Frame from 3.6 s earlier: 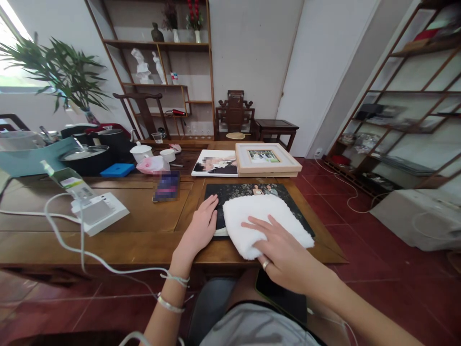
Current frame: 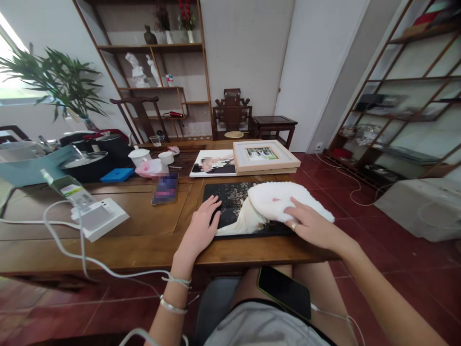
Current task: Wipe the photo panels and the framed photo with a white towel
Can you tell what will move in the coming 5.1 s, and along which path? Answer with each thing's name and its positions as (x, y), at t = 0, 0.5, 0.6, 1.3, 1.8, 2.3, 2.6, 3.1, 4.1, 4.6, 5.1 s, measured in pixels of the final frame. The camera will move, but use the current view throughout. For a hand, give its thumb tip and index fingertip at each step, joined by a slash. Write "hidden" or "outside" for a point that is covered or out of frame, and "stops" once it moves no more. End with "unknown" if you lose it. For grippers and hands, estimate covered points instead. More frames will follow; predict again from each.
white fluffy towel: (287, 203) (283, 201) (286, 209) (279, 189) (273, 197) (281, 199) (290, 218) (270, 183) (265, 182) (276, 215) (259, 185)
right hand: (288, 222)/(280, 221) (286, 222)/(278, 224) (293, 232)/(283, 235) (278, 203)/(273, 205) (278, 213)/(276, 219) (285, 217)/(280, 221) (305, 244)/(299, 248) (263, 198)/(259, 199) (253, 193)/(255, 192) (268, 239)/(261, 240) (249, 198)/(244, 198)

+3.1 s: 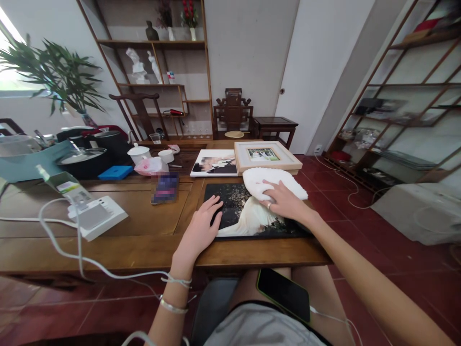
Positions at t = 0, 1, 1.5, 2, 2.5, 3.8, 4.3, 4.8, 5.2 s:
white fluffy towel: (272, 185) (267, 183) (279, 217) (261, 186) (277, 218) (262, 210) (253, 195) (262, 222) (246, 189)
right hand: (265, 200)/(260, 200) (254, 194)/(256, 194) (271, 241)/(263, 242) (251, 199)/(246, 199) (268, 240)/(264, 245) (252, 232)/(246, 233) (238, 212)/(233, 210) (251, 250)/(245, 253) (230, 203)/(227, 202)

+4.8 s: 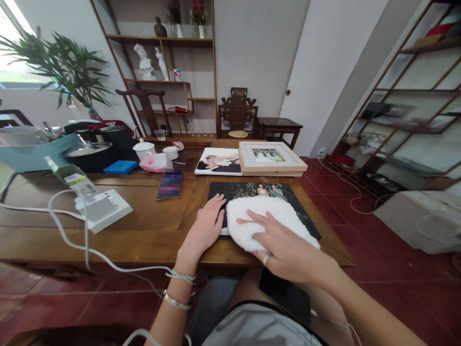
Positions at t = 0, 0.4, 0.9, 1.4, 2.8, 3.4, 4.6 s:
white fluffy towel: (267, 222) (251, 188) (275, 226) (254, 212) (251, 185) (289, 190) (289, 201)
left hand: (223, 211)/(228, 202) (223, 211)/(229, 201) (223, 211)/(229, 202) (223, 205)/(226, 191) (227, 212)/(230, 201) stops
right hand: (256, 250)/(249, 252) (235, 202)/(231, 201) (269, 258)/(260, 263) (242, 240)/(237, 244) (238, 192)/(238, 196) (279, 199)/(279, 203) (279, 219)/(281, 225)

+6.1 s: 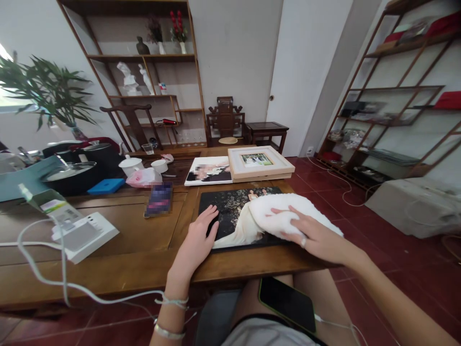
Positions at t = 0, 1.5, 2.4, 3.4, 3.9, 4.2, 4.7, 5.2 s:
white fluffy towel: (290, 215) (266, 200) (259, 194) (261, 196) (259, 215) (257, 202) (249, 233) (253, 195)
right hand: (283, 235)/(280, 237) (252, 212)/(251, 216) (245, 205)/(242, 206) (245, 209)/(242, 210) (248, 235)/(243, 235) (239, 215)/(237, 215) (250, 272)/(243, 277) (240, 202)/(242, 210)

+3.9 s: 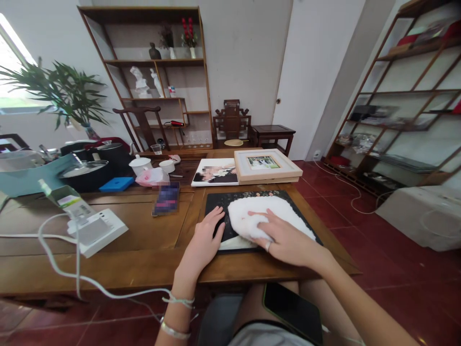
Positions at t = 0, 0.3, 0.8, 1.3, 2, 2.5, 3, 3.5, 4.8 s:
white fluffy towel: (267, 217) (264, 205) (256, 235) (260, 197) (242, 192) (282, 201) (286, 209) (284, 205) (286, 204)
right hand: (255, 237)/(249, 237) (246, 217)/(243, 217) (257, 275)/(250, 279) (246, 204)/(249, 212) (231, 202)/(235, 208) (269, 212)/(270, 218) (276, 223)/(276, 228) (275, 227)/(270, 231) (286, 227)/(274, 223)

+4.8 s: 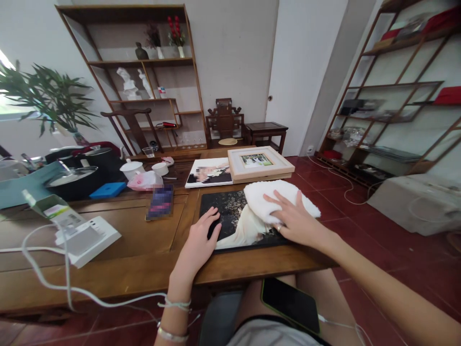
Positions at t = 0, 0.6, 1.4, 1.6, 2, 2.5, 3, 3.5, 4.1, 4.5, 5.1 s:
white fluffy towel: (279, 201) (285, 216) (276, 195) (289, 220) (279, 208) (272, 210) (265, 212) (258, 216) (280, 209) (255, 228) (257, 221)
left hand: (219, 225)/(222, 216) (220, 224)/(222, 216) (220, 224)/(223, 217) (220, 224)/(223, 216) (220, 224)/(223, 216) (219, 225)/(223, 216) (216, 224)/(222, 211) (216, 225)/(222, 212) (215, 225)/(221, 212) (215, 224)/(223, 212) (213, 220)/(215, 205)
right hand: (280, 223)/(268, 220) (288, 246)/(274, 246) (273, 213)/(262, 209) (290, 250)/(277, 250) (277, 229)/(261, 226) (267, 236)/(256, 233) (259, 237)/(246, 233) (247, 243)/(240, 240) (264, 225)/(257, 222) (250, 259)/(242, 262) (260, 255)/(248, 259)

